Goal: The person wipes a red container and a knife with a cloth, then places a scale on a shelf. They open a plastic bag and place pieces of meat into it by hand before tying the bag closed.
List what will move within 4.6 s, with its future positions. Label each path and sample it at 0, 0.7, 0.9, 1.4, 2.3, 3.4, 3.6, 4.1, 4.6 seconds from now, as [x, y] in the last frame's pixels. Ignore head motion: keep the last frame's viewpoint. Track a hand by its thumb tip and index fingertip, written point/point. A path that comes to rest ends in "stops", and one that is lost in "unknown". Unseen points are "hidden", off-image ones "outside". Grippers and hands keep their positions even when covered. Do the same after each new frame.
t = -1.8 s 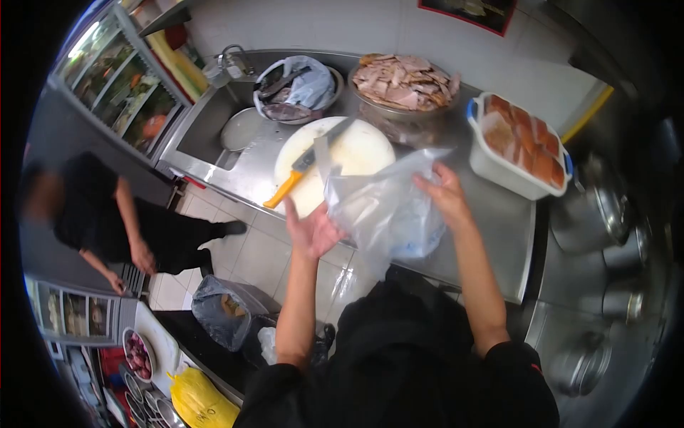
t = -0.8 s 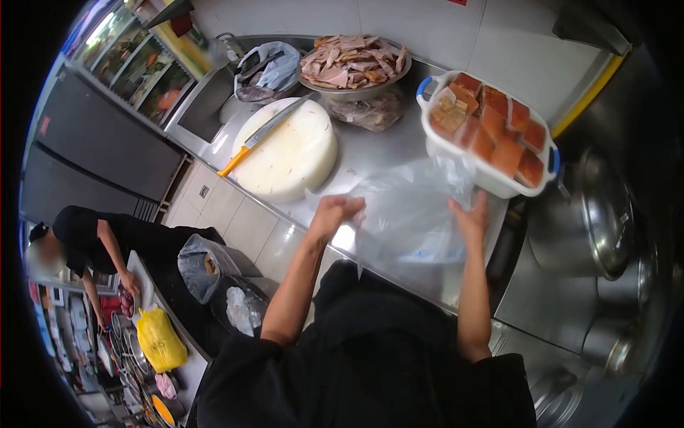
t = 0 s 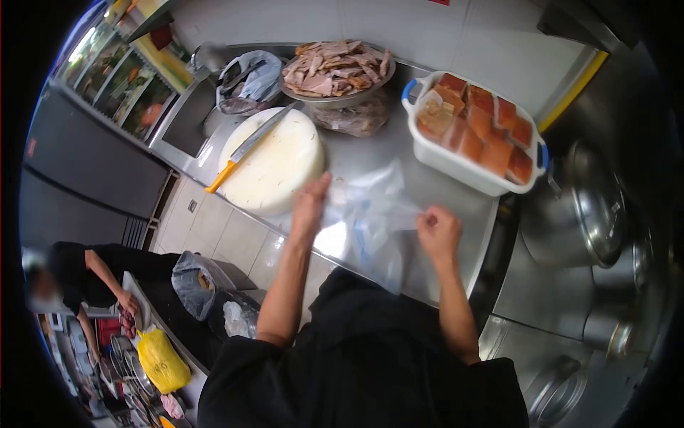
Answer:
clear plastic bag: [372, 219] [400, 215] [396, 206] [403, 221] [390, 238] [386, 239] [389, 239] [392, 240] [399, 235]
left hand: [329, 175]/[326, 193] [404, 153]/[383, 153] [400, 210]/[401, 205] [357, 232]/[363, 190] [360, 231]/[362, 218] [351, 236]/[366, 207] [348, 246]/[361, 209] [353, 255]/[371, 210] [358, 241]/[373, 208]
right hand: [424, 219]/[428, 221] [424, 194]/[427, 188] [426, 193]/[423, 186] [452, 212]/[463, 189] [404, 253]/[403, 225] [409, 246]/[419, 223] [411, 244]/[421, 222] [408, 209]/[412, 212] [395, 266]/[397, 225]

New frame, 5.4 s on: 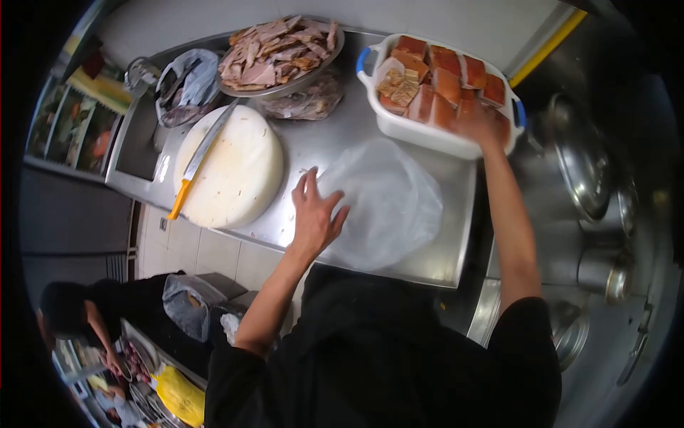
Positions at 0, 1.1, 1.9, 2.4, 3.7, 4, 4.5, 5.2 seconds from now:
clear plastic bag: [379, 203] [383, 218] [385, 211] [380, 217] [375, 227] [380, 222] stops
orange-skinned pork block: [468, 111] [475, 113] [333, 202] stops
orange-skinned pork block: [500, 126] [500, 126] [500, 126] [497, 120] [363, 207] stops
orange-skinned pork block: [446, 86] [446, 86] [446, 86] [446, 86] [446, 86] [446, 80] [455, 141] [388, 204]
left hand: [343, 209]/[340, 193] [317, 216]/[319, 197] [311, 218]/[319, 185] [313, 219]/[312, 184] [314, 225]/[314, 190] [314, 228]/[314, 192] [313, 225]/[309, 190] [317, 226]/[316, 189]
right hand: [458, 124]/[478, 102] [461, 115]/[487, 101] [322, 204]/[338, 188] [481, 126]/[489, 96] [383, 192]/[379, 168] [436, 88]/[459, 79] [466, 146]/[446, 138] [378, 208]/[388, 196]

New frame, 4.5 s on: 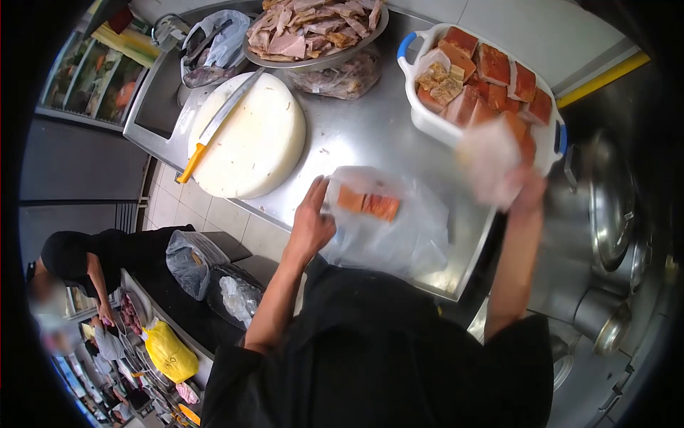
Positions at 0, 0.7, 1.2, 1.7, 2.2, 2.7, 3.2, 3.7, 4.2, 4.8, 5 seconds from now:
clear plastic bag: [385, 223] [389, 224] [394, 224] [388, 224] [394, 222] [397, 222] [391, 230] [397, 230] [391, 230] [389, 235] [365, 237]
orange-skinned pork block: [492, 158] [406, 205] stops
orange-skinned pork block: [514, 125] [514, 125] [509, 125] [498, 201] [433, 213] stops
orange-skinned pork block: [522, 81] [522, 81] [522, 81] [522, 81] [522, 81] [522, 81] [522, 81] [524, 77] [522, 82] [352, 226] [343, 230]
left hand: [323, 216]/[325, 178] [327, 218]/[333, 179] [324, 220]/[329, 182] [322, 215]/[329, 180] [323, 211]/[334, 186] [343, 212]/[331, 183] [319, 230]/[319, 217] [301, 248]/[305, 238] [316, 237]/[308, 232] [298, 255]/[308, 247] [294, 255]/[302, 246]
right hand: [503, 168]/[483, 154] [395, 208]/[408, 197] [498, 130]/[520, 114] [523, 212]/[497, 165] [429, 207]/[435, 197] [417, 226]/[437, 206] [406, 272]/[409, 237] [511, 90]/[538, 75] [510, 90]/[534, 75] [351, 238]/[366, 207] [333, 239]/[358, 218]

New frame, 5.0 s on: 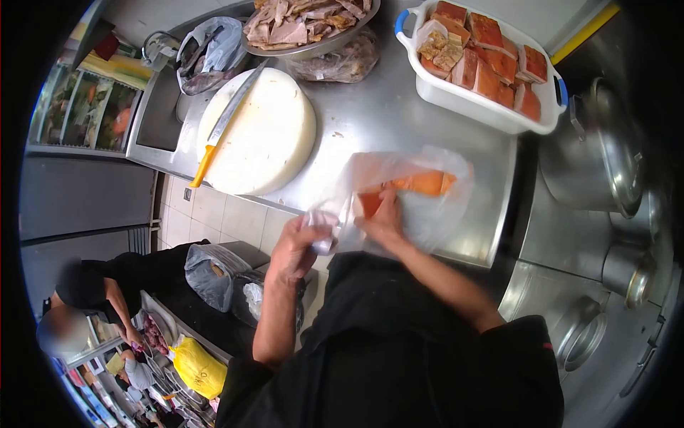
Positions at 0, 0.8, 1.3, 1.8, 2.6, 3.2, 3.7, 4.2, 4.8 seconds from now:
clear plastic bag: [398, 201] [388, 208] [396, 202] [413, 194] [410, 189] [409, 196] [417, 190] [419, 185] [406, 189]
orange-skinned pork block: [486, 80] [486, 80] [486, 80] [488, 78] [516, 109] [396, 200] [395, 206] stops
orange-skinned pork block: [533, 64] [533, 64] [533, 64] [533, 64] [533, 64] [533, 64] [533, 64] [527, 62] [415, 205]
left hand: [327, 230]/[333, 220] [331, 239]/[339, 228] [324, 225]/[331, 200] [333, 226]/[335, 192] [331, 220]/[332, 189] [347, 241]/[349, 199] [351, 237]/[350, 196] [362, 228]/[354, 194] [356, 235]/[357, 195]
right hand: [359, 218]/[382, 193] [364, 227]/[380, 222] [370, 232]/[387, 231] [475, 93]/[497, 68] [525, 120]/[505, 77] [384, 209]/[403, 188] [492, 106]/[511, 82] [525, 70]/[529, 50] [421, 232]/[418, 189]

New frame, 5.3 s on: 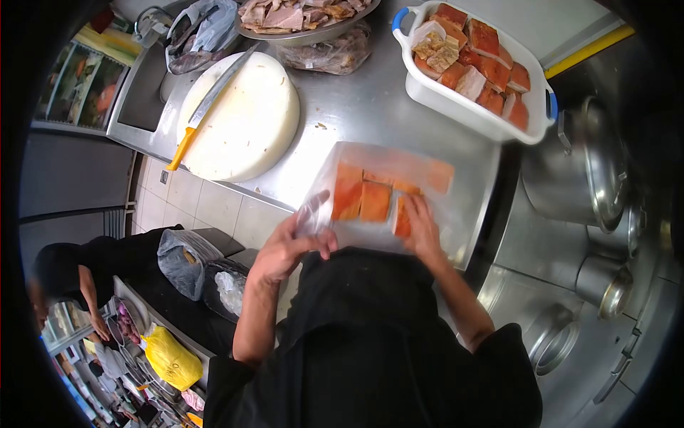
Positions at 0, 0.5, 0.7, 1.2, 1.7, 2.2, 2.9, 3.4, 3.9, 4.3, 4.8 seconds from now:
clear plastic bag: [376, 198] [390, 194] [397, 193] [390, 184] [392, 190] [390, 199] [399, 197] [416, 200] [412, 198] [416, 197] [404, 197]
orange-skinned pork block: [483, 37] [483, 37] [483, 37] [479, 32] [422, 219] [431, 226] [443, 234] [441, 226] [438, 219] [428, 221] [430, 214]
left hand: [325, 242]/[327, 198] [333, 238]/[330, 197] [339, 236]/[334, 195] [343, 228]/[330, 195] [343, 226]/[342, 190] [334, 243]/[339, 205] [440, 242]/[441, 232] [445, 226]/[445, 212] [440, 231]/[450, 206] [440, 225]/[443, 209] [440, 224]/[450, 186]
right hand: [406, 232]/[407, 197] [409, 203]/[414, 183] [477, 85]/[497, 51] [480, 47]/[479, 19] [441, 249]/[416, 200] [429, 233]/[429, 207] [445, 264]/[445, 250] [459, 277]/[460, 274] [478, 239]/[488, 235] [494, 223]/[482, 232] [495, 197]/[482, 219]

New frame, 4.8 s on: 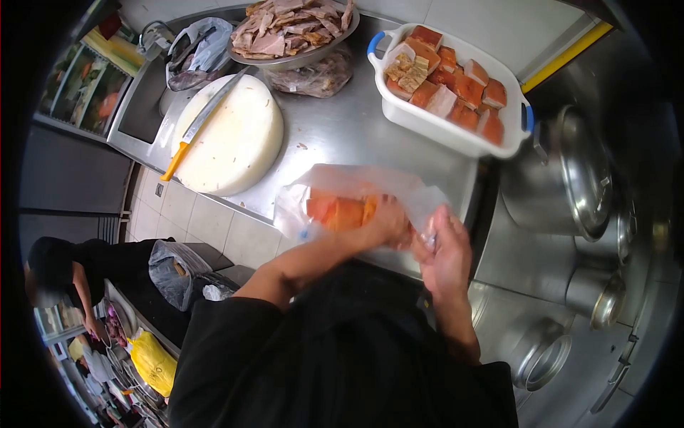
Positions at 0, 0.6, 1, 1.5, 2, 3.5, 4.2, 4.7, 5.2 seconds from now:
clear plastic bag: [358, 205] [364, 207] [354, 208] [353, 213] [360, 209] [388, 188] [386, 188] [387, 186] [378, 186]
pork block with browned underside: [407, 68] [407, 68] [407, 68] [407, 68] [407, 68] [407, 68] [407, 68] [407, 73] [418, 90]
left hand: [412, 239]/[422, 201] [325, 218]/[295, 188] [266, 193]/[276, 192] [286, 218]/[306, 182] [296, 230]/[315, 200] [265, 196]/[286, 162] [287, 229]/[298, 180] [301, 222]/[308, 178] [287, 215]/[298, 182]
right hand: [447, 204]/[435, 226] [432, 217]/[432, 214] [453, 205]/[453, 207] [380, 198]/[387, 189] [310, 235]/[316, 186] [463, 206]/[451, 161] [440, 98]/[437, 92] [393, 51]/[405, 54] [414, 105]/[432, 73]

